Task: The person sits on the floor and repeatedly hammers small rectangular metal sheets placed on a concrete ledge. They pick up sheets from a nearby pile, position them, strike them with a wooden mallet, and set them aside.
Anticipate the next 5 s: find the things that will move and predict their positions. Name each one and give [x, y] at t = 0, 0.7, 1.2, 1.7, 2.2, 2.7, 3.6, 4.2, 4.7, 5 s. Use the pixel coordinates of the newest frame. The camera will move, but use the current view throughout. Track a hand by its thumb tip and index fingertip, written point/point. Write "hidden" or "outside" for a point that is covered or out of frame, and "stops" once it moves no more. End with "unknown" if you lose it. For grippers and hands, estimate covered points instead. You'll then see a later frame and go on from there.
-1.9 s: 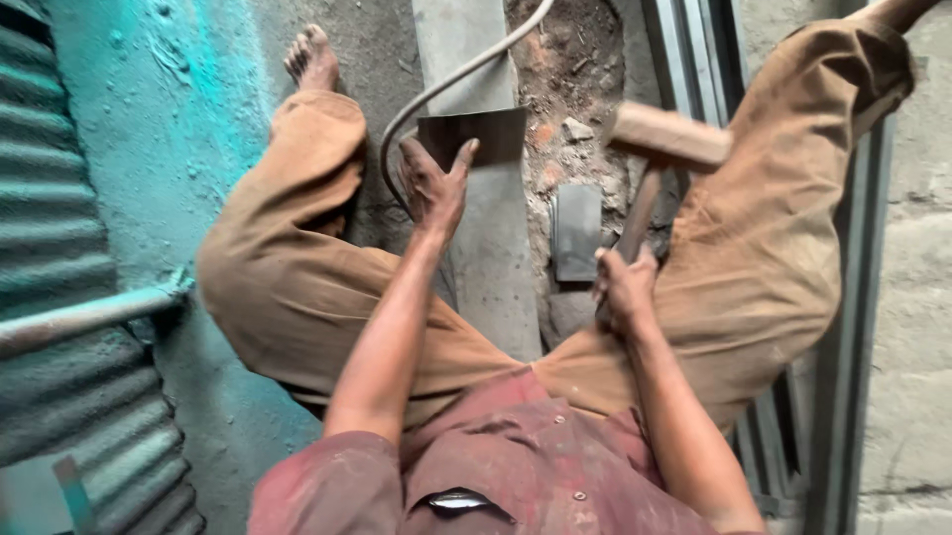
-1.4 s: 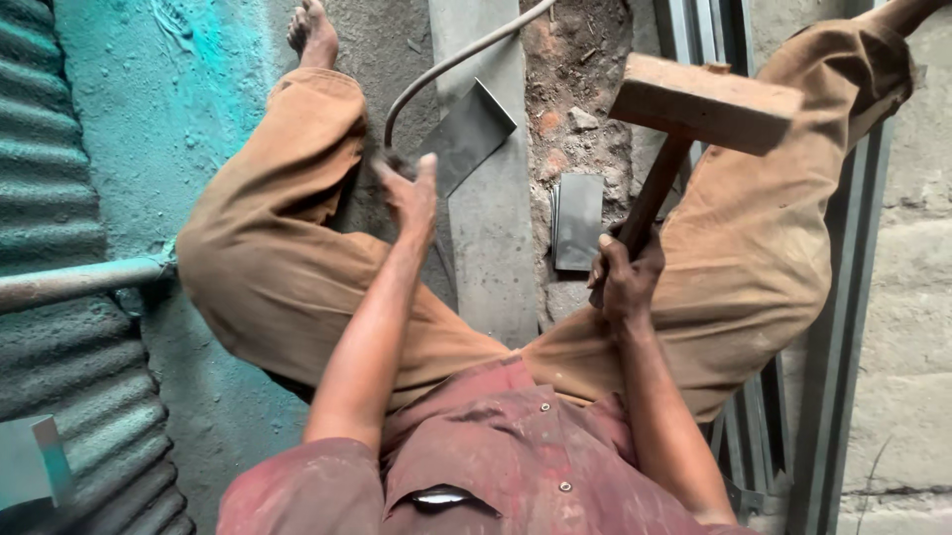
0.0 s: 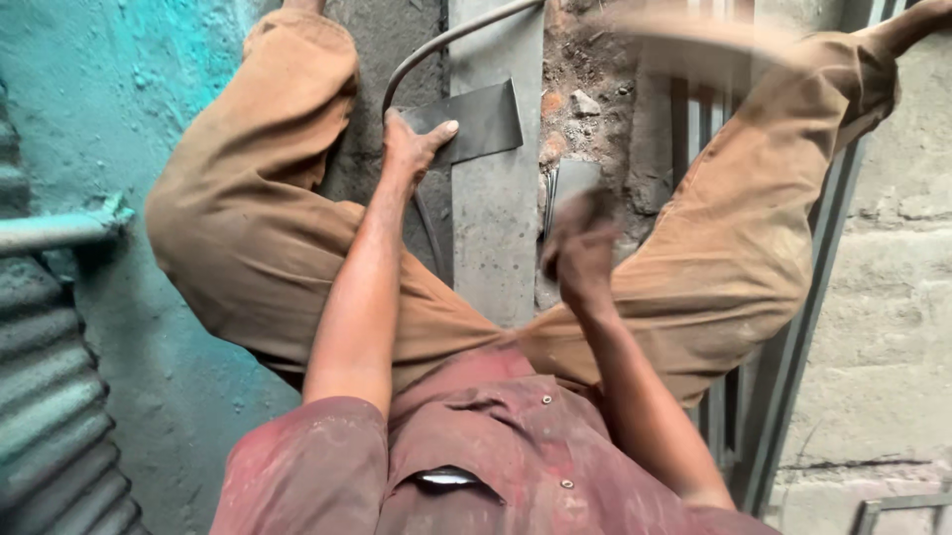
wooden mallet: [669, 82] [561, 131] [590, 121] [491, 259] [463, 269] [465, 256] [630, 114] [546, 126] [540, 106] [880, 257]
small rectangular metal sheet with bent edges: [463, 125] [452, 131] [456, 135] [445, 125] [443, 125] [439, 123] [462, 130] [453, 129] [456, 129] [461, 127]
left hand: [455, 124]/[416, 111] [458, 133]/[430, 118] [449, 143]/[402, 139] [450, 120]/[424, 117] [447, 126]/[428, 98] [442, 119]/[419, 102] [463, 130]/[426, 111] [462, 128]/[435, 118] [459, 126]/[421, 105] [461, 127]/[425, 108]
right hand: [560, 205]/[568, 214] [545, 233]/[558, 245] [518, 241]/[546, 210] [491, 279]/[503, 252] [484, 282]/[494, 267] [492, 265]/[495, 270] [559, 219]/[567, 216] [533, 222]/[540, 232] [561, 200]/[570, 215] [649, 241]/[630, 242]

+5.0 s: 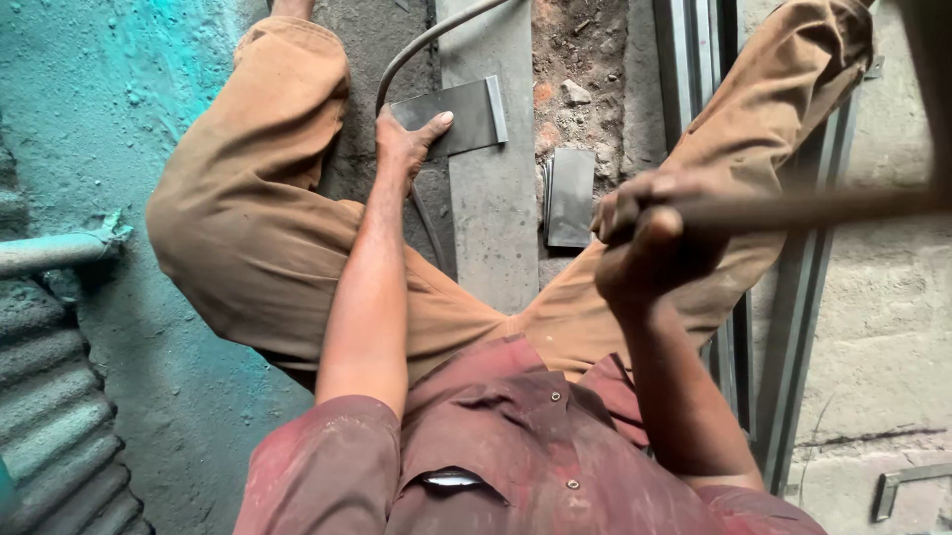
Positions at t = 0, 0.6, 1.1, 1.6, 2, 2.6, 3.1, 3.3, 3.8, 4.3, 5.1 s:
wooden mallet: [892, 201] [542, 126] [565, 48] [570, 125] [531, 144] [623, 151] [659, 151] [662, 150] [928, 196] [636, 140] [891, 200]
small rectangular metal sheet with bent edges: [451, 119] [450, 120] [449, 119] [451, 119] [448, 117] [466, 95] [468, 127] [458, 107] [472, 106] stops
left hand: [450, 118]/[413, 102] [450, 118]/[417, 101] [450, 116]/[416, 100] [451, 115]/[420, 99] [449, 114]/[415, 96] [500, 108]/[491, 57] [474, 127]/[410, 80] [477, 107]/[419, 86] [483, 110]/[436, 99] [488, 108]/[446, 98] [492, 107]/[447, 95]
right hand: [651, 209]/[631, 212] [561, 222]/[561, 233] [556, 191]/[560, 204] [562, 222]/[564, 225] [561, 229]/[568, 238] [604, 238]/[582, 265] [628, 229]/[597, 246] [614, 234]/[593, 253] [739, 249]/[723, 259] [591, 224]/[595, 234] [778, 188]/[778, 181]

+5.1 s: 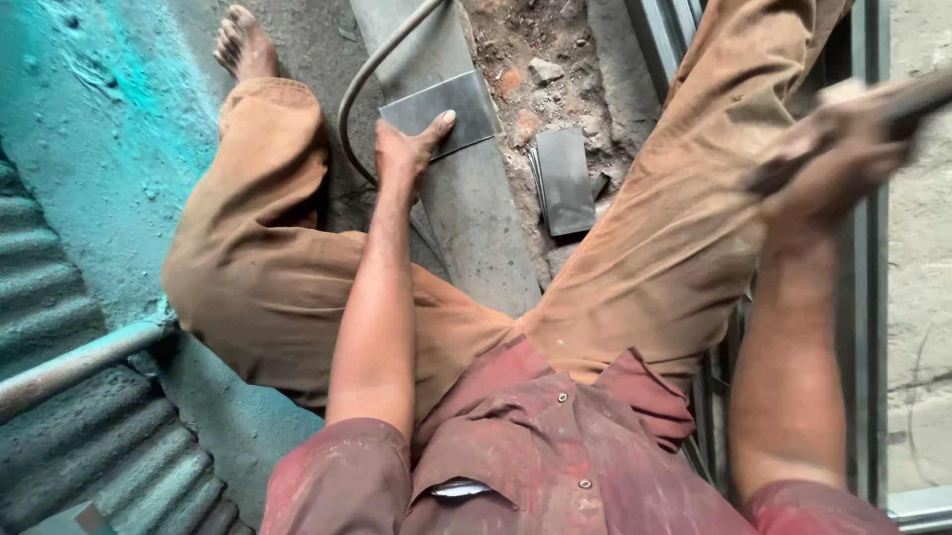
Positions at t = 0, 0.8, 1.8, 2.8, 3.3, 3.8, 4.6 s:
wooden mallet: [915, 101] [599, 87] [595, 106] [668, 3] [542, 7] [507, 65] [786, 35]
small rectangular metal sheet with bent edges: [439, 117] [438, 117] [446, 128] [419, 133] [412, 133] [412, 130] [421, 126]
left hand: [451, 116]/[410, 114] [451, 118]/[410, 114] [404, 160]/[406, 132] [414, 133]/[396, 125] [411, 128]/[389, 122] [412, 127]/[386, 120] [422, 123]/[401, 120]
right hand: [773, 119]/[778, 108] [579, 178]/[581, 186] [569, 202]/[575, 198] [553, 226]/[563, 241] [515, 207]/[524, 213] [516, 226]/[527, 231] [703, 76]/[651, 112]

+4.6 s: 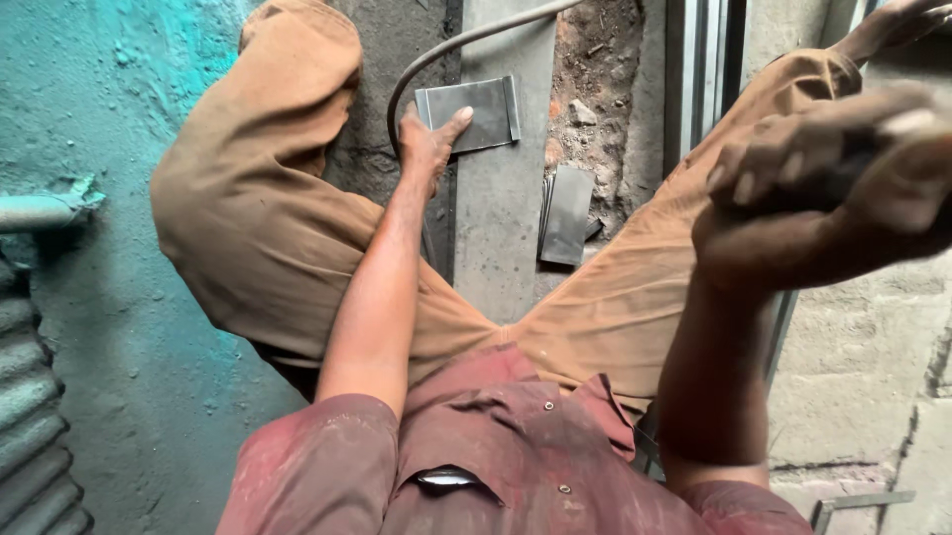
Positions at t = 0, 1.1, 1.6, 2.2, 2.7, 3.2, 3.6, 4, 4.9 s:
wooden mallet: [870, 163] [836, 301] [553, 81] [563, 110] [709, 170] [676, 196] [670, 188] [891, 193] [858, 234]
small rectangular metal sheet with bent edges: [467, 116] [470, 115] [468, 114] [470, 114] [526, 145] [491, 135] [475, 116] [478, 119] [484, 120]
left hand: [472, 114]/[448, 102] [476, 112]/[445, 103] [471, 111]/[443, 104] [472, 110]/[438, 102] [481, 152]/[515, 146] [500, 130]/[425, 92] [489, 115]/[428, 96] [504, 119]/[436, 97] [511, 123]/[423, 88]
right hand: [799, 169]/[737, 181] [605, 255]/[599, 253] [551, 209]/[558, 225] [569, 230]/[571, 241] [639, 237]/[614, 252] [590, 267]/[593, 281] [601, 249]/[601, 257] [719, 264]/[708, 283] [831, 208]/[832, 213]

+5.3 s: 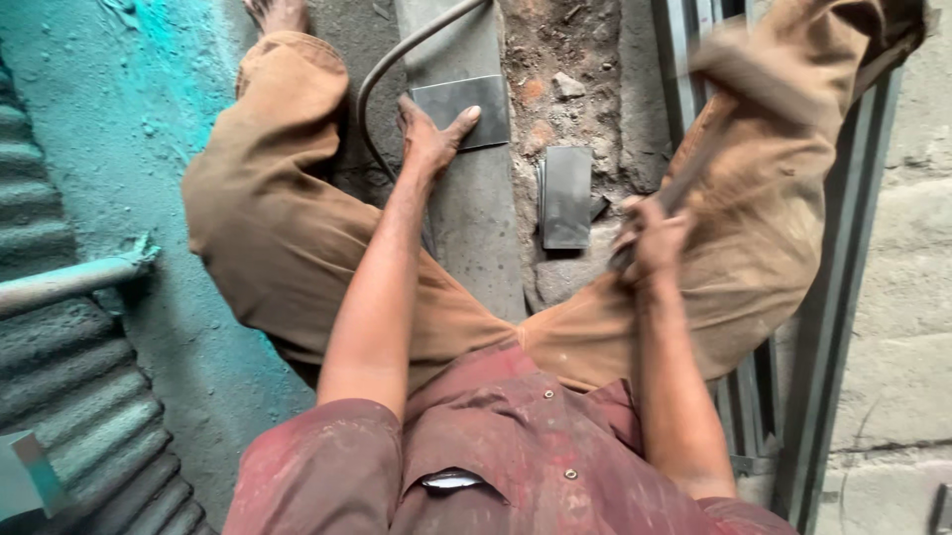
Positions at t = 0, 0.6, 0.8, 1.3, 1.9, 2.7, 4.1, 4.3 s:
wooden mallet: [739, 101] [660, 118] [667, 123] [888, 182] [750, 47] [801, 199] [758, 89] [817, 280]
small rectangular metal sheet with bent edges: [460, 116] [459, 111] [479, 107] [461, 121] [440, 118] [453, 124] [445, 124] [444, 125]
left hand: [482, 110]/[403, 89] [483, 136]/[436, 58] [470, 131]/[471, 83] [455, 116]/[402, 107] [437, 105]/[418, 99] [452, 114]/[432, 107] [444, 110]/[427, 105] [443, 114]/[430, 109]
right hand: [630, 205]/[636, 212] [584, 216]/[599, 219] [582, 218]/[597, 221] [771, 230]/[754, 208] [608, 216]/[617, 203] [567, 198]/[577, 202] [626, 218]/[610, 210] [638, 220]/[623, 205]

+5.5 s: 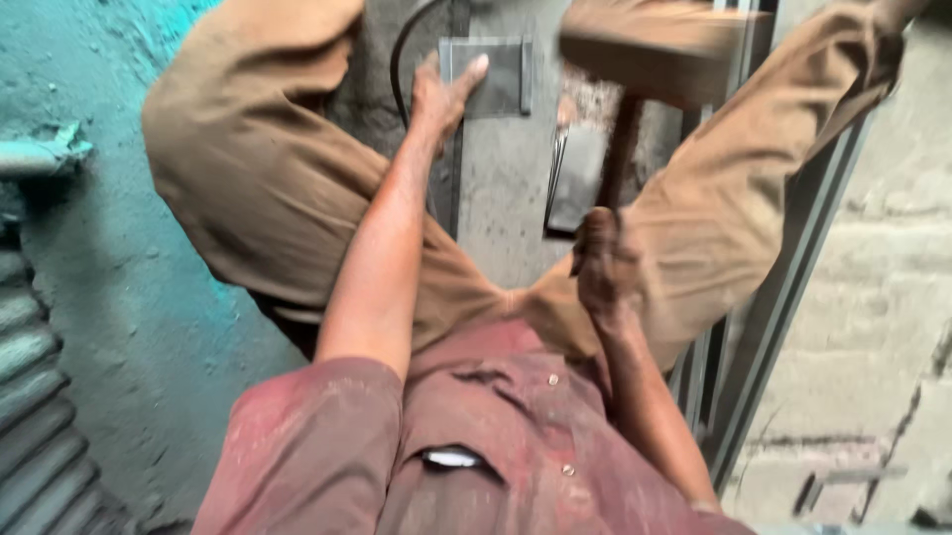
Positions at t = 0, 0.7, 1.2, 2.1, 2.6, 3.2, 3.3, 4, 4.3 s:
wooden mallet: [643, 82] [568, 105] [646, 111] [589, 95] [615, 69] [577, 96] [591, 91] [501, 224] [500, 227]
small rectangular metal sheet with bent edges: [485, 77] [481, 76] [484, 79] [483, 76] [504, 79] [504, 76] [505, 76] [499, 60] [500, 42]
left hand: [486, 62]/[468, 54] [482, 66]/[466, 60] [485, 64]/[472, 58] [482, 62]/[467, 60] [500, 78]/[472, 61] [506, 74]/[479, 58] [507, 71]/[479, 52] [480, 49]/[471, 47] [481, 21]/[467, 11]
right hand: [600, 217]/[589, 231] [571, 229]/[571, 239] [589, 201]/[582, 197] [579, 210]/[588, 216] [597, 187]/[602, 191] [582, 213]/[592, 222] [586, 229]/[584, 248] [537, 325]/[537, 290] [562, 291]/[565, 260]

